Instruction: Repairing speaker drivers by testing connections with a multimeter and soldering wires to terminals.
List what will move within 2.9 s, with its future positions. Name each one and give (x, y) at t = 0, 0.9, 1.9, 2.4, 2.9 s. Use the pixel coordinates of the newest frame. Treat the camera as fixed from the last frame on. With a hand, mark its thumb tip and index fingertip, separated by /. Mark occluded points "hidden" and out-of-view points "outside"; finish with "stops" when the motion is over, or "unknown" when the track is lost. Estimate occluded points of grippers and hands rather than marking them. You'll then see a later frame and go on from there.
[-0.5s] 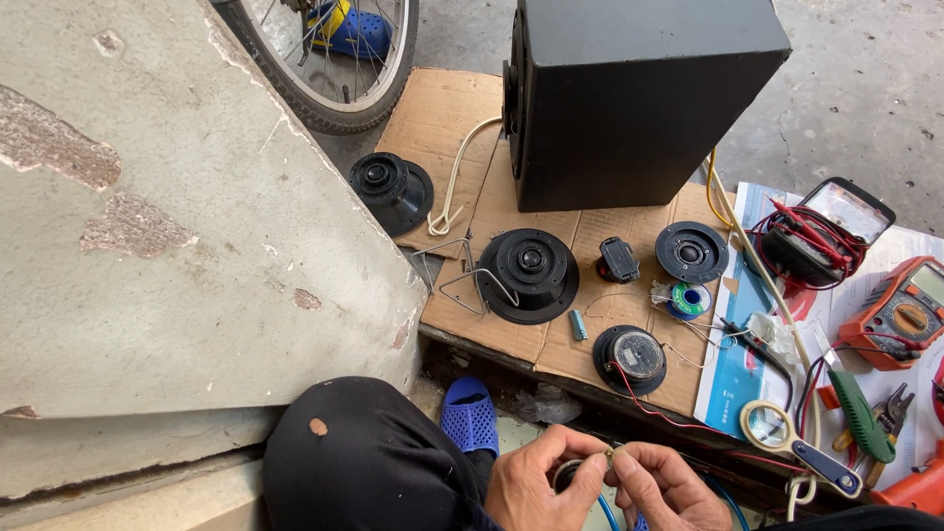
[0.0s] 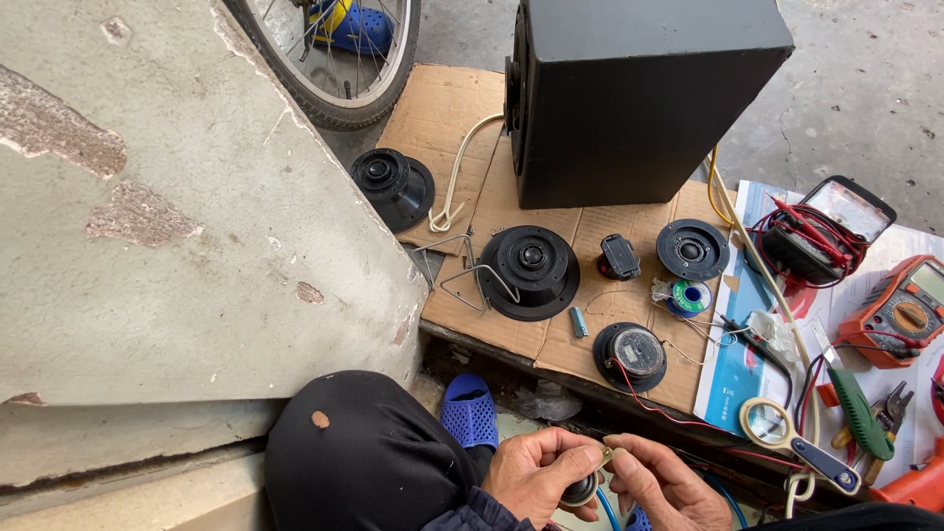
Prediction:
small round tweeter with cream mounting tabs: (580, 484) (590, 472) (596, 393) (568, 369) (545, 349)
orange soldering gun: (917, 487) (917, 487) (917, 487) (917, 487) outside
left hand: (601, 448)/(601, 459) (602, 445)/(611, 439) (596, 402)/(596, 367) unknown
right hand: (617, 455)/(606, 442) (634, 457)/(625, 443) (666, 461)/(662, 426) outside outside

